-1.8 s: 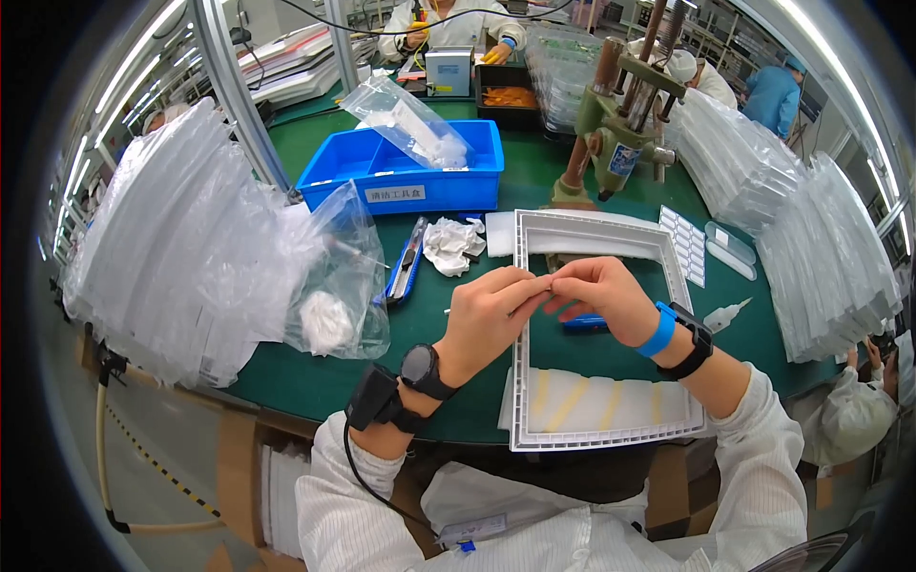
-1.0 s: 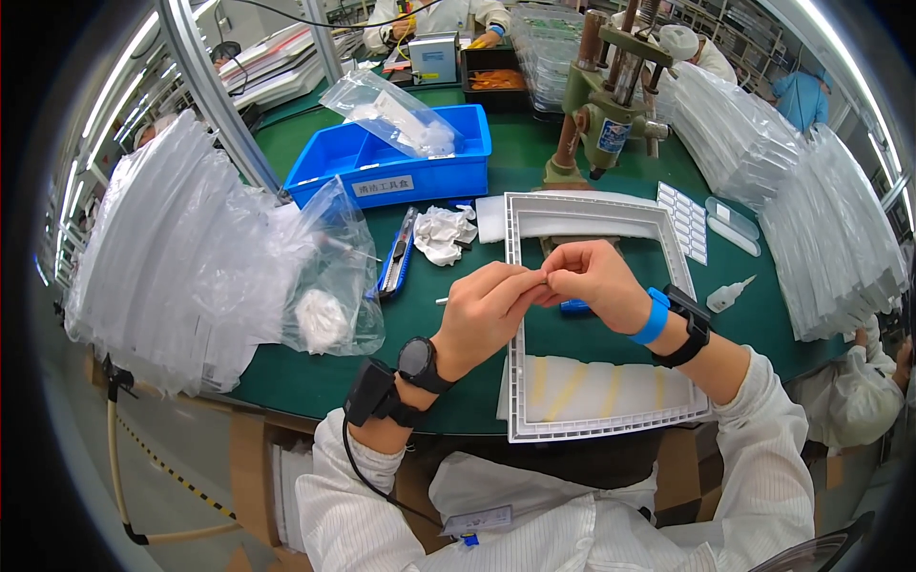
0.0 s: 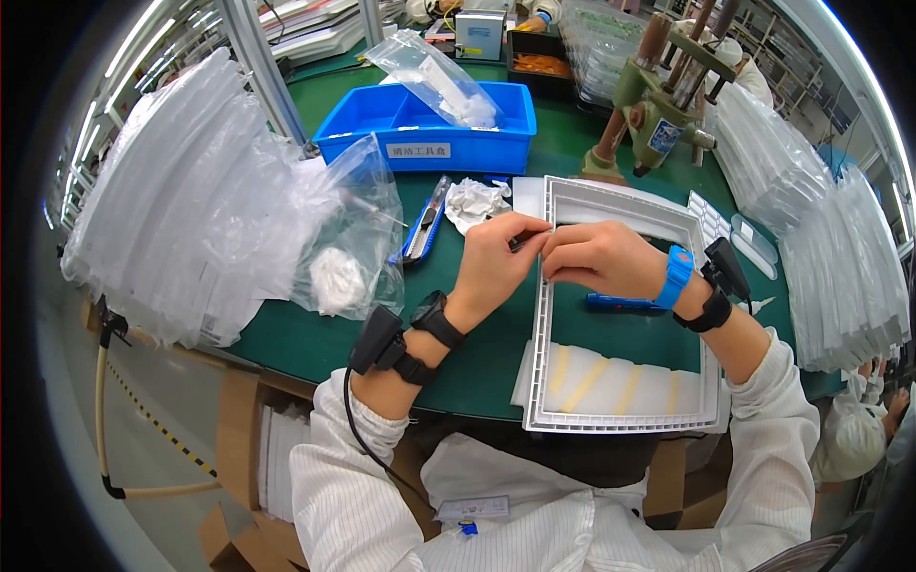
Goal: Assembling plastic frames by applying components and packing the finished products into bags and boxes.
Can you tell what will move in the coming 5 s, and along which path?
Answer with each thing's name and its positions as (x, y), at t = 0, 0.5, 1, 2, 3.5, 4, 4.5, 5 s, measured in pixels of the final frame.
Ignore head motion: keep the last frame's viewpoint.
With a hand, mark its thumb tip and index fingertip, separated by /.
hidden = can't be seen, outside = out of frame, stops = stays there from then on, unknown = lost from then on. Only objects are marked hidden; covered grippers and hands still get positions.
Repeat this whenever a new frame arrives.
left hand: (545, 236)/(545, 226) (547, 236)/(546, 226) (569, 264)/(574, 254) (574, 283)/(576, 275) (583, 295)/(592, 286) (590, 311)/(602, 302) stops
right hand: (559, 282)/(554, 274) (572, 286)/(553, 282) (587, 254)/(575, 258) (653, 301)/(651, 301) (647, 416)/(644, 409) (609, 315)/(596, 318) (603, 311)/(588, 312) (617, 310)/(598, 309)

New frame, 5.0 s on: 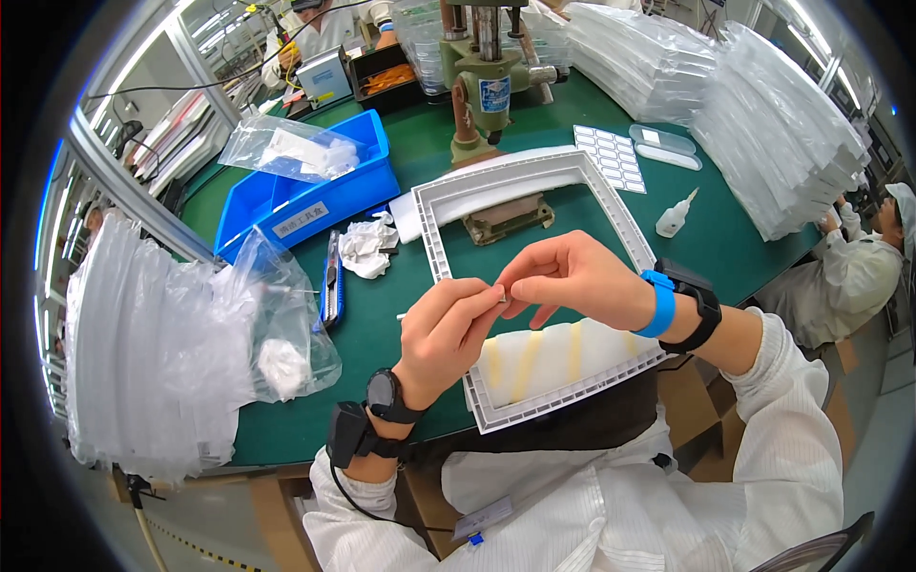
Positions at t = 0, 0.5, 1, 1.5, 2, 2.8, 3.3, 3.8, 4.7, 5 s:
blue marker pen: (519, 272) (519, 272) (519, 272) (519, 272) (519, 272) (539, 263) (532, 233) (526, 210) (478, 283) (576, 320)
left hand: (499, 301)/(499, 291) (493, 300)/(495, 290) (495, 317)/(495, 310) (481, 289)/(475, 280) (484, 289)/(478, 281) (445, 259)/(437, 253) (442, 254)/(434, 247) (441, 254)/(434, 247) (439, 250)/(431, 248) (432, 248)/(425, 243)
right hand: (517, 286)/(503, 291) (505, 295)/(499, 297) (508, 301)/(505, 302) (646, 228)/(644, 228) (637, 231)/(636, 226) (555, 264)/(543, 241) (525, 210)/(518, 224) (520, 187)/(518, 207) (500, 285)/(493, 289) (590, 323)/(578, 318)

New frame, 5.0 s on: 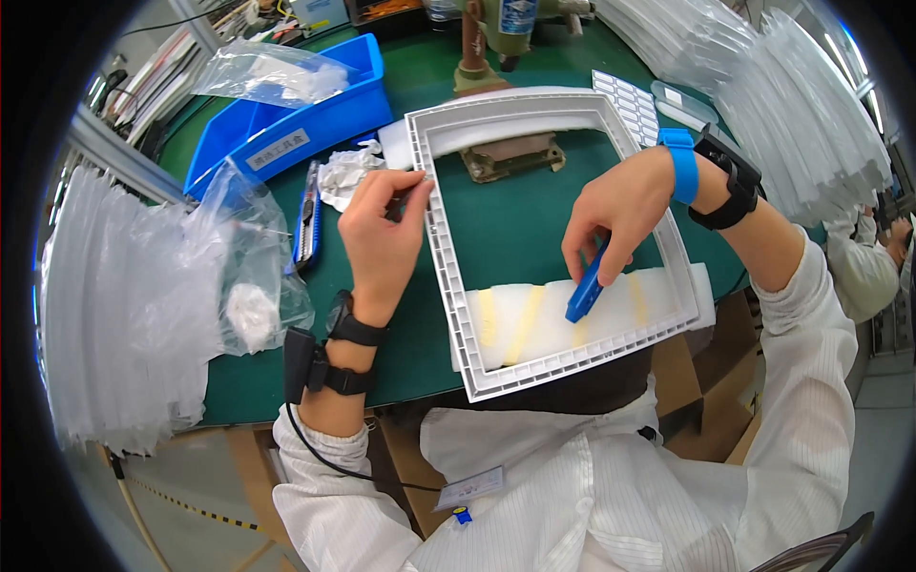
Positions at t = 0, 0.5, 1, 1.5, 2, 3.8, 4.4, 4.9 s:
blue marker pen: (591, 283) (618, 307) (601, 220) (608, 218) (598, 212) (566, 216) (563, 247) (563, 247)
small black punch piece: (398, 207) (395, 211) (392, 212) (387, 221) (386, 222) hidden hidden hidden
left hand: (426, 184)/(419, 178) (427, 187)/(418, 181) (425, 191)/(415, 186) (418, 198)/(412, 191) (416, 200)/(411, 193) (375, 189)/(366, 188) (390, 196)/(383, 190) (368, 177)/(362, 176)
right hand: (599, 286)/(584, 277) (631, 309)/(613, 301) (600, 196)/(586, 217) (610, 199)/(595, 212) (611, 197)/(598, 205) (544, 199)/(536, 179) (575, 95)/(562, 85) outside

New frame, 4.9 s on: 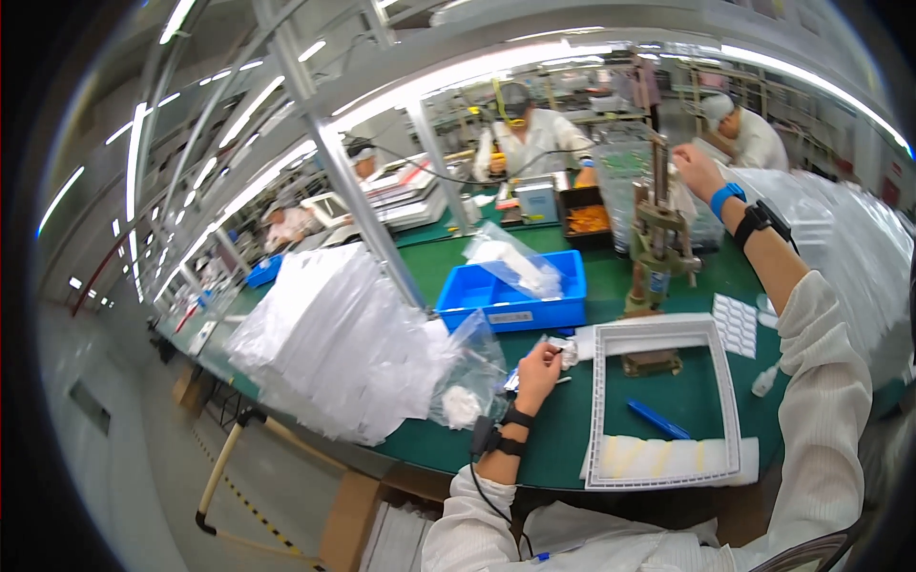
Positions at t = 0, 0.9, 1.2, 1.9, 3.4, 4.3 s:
cloth-wrapped press lever: (683, 186) (681, 206) (679, 208) (682, 207) (704, 248) (705, 247)
small black punch piece: hidden (602, 328) (617, 325) (632, 315) stops
left hand: (553, 356)/(550, 355) (596, 328)/(598, 326) (614, 325)/(613, 321) (642, 321)/(640, 317) (638, 330)/(627, 327) (637, 328)/(625, 326)
right hand: (664, 157)/(666, 151) (671, 179)/(670, 175) (671, 179)/(670, 176) (680, 170)/(681, 169) (700, 240)/(701, 229) (698, 238)/(698, 225)

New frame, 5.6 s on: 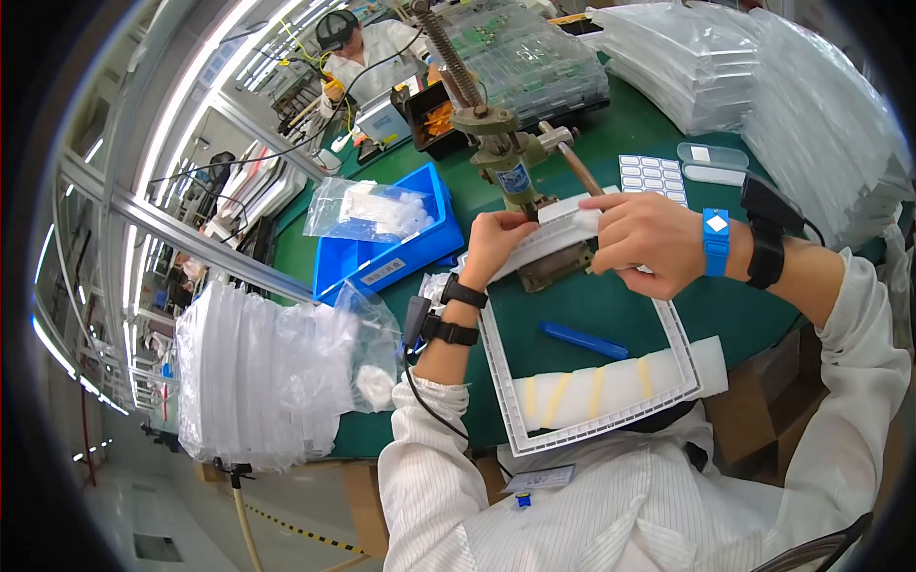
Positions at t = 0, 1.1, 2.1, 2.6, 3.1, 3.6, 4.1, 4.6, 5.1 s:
white rectangular plastic frame: (585, 320) (585, 320) (585, 320) (585, 320) (591, 312) (596, 315) (628, 329) (586, 318) (585, 294)
cloth-wrapped press lever: (601, 200) (603, 204) (517, 59) (509, 58) stops
small black punch piece: (531, 214) (545, 213) (540, 220) (553, 218) (551, 215) (553, 216) (518, 241) (476, 344) (488, 337)
left hand: (535, 227)/(526, 223) (547, 227)/(537, 222) (545, 225)/(540, 219) (551, 224)/(545, 218) (548, 223)/(546, 219) (551, 221)/(547, 217) (523, 247)/(517, 246) (474, 343)/(474, 339) (492, 345)/(490, 341)
right hand: (625, 261)/(622, 263) (624, 278)/(630, 270) (504, 17)/(502, 24) (596, 114)/(596, 104) (665, 297)/(680, 281) (668, 289)/(685, 288) (696, 269)/(705, 270) (592, 234)/(590, 223) (566, 220)/(559, 211)

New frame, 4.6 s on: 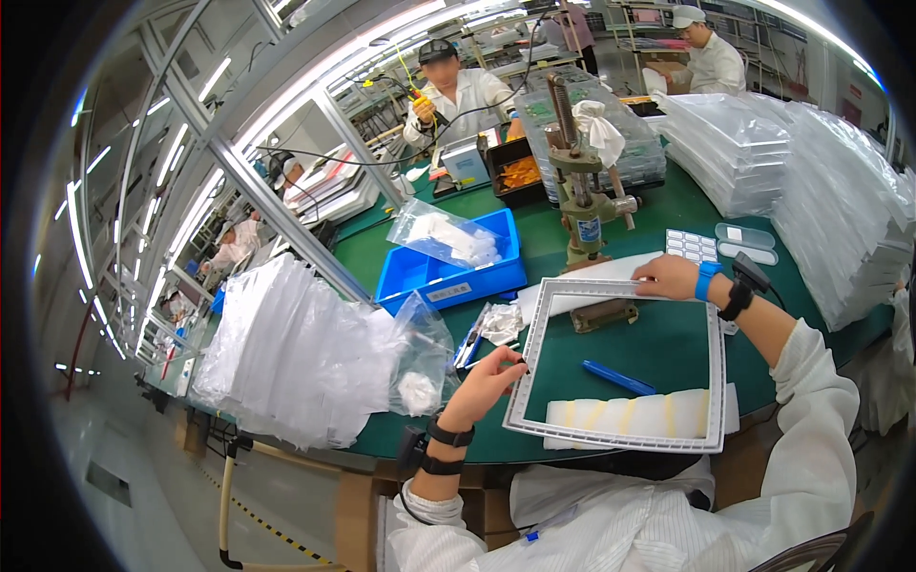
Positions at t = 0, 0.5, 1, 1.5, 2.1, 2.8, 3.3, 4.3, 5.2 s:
white rectangular plastic frame: (621, 365) (622, 344) (619, 348) stops
cloth-wrapped press lever: (598, 136) (598, 136) (598, 136) (598, 136) (598, 136) (598, 136) (597, 133) (650, 187) (654, 246)
small black punch piece: (525, 369) (534, 367) (533, 377) (580, 270) stops
left hand: (524, 367)/(524, 365) (537, 374)/(535, 371) (533, 376)/(530, 373) (579, 274)/(574, 270) (592, 273)/(587, 265) (597, 275)/(589, 272) (602, 276)/(594, 272) (593, 278)/(584, 276) (590, 279)/(582, 275)
right hand: (637, 291)/(636, 284) (616, 279)/(610, 271) (612, 282)/(605, 275) (611, 280)/(603, 271) (606, 281)/(597, 273) (614, 278)/(604, 270) (593, 97)/(596, 91) (652, 176)/(644, 177) (673, 295)/(660, 301)

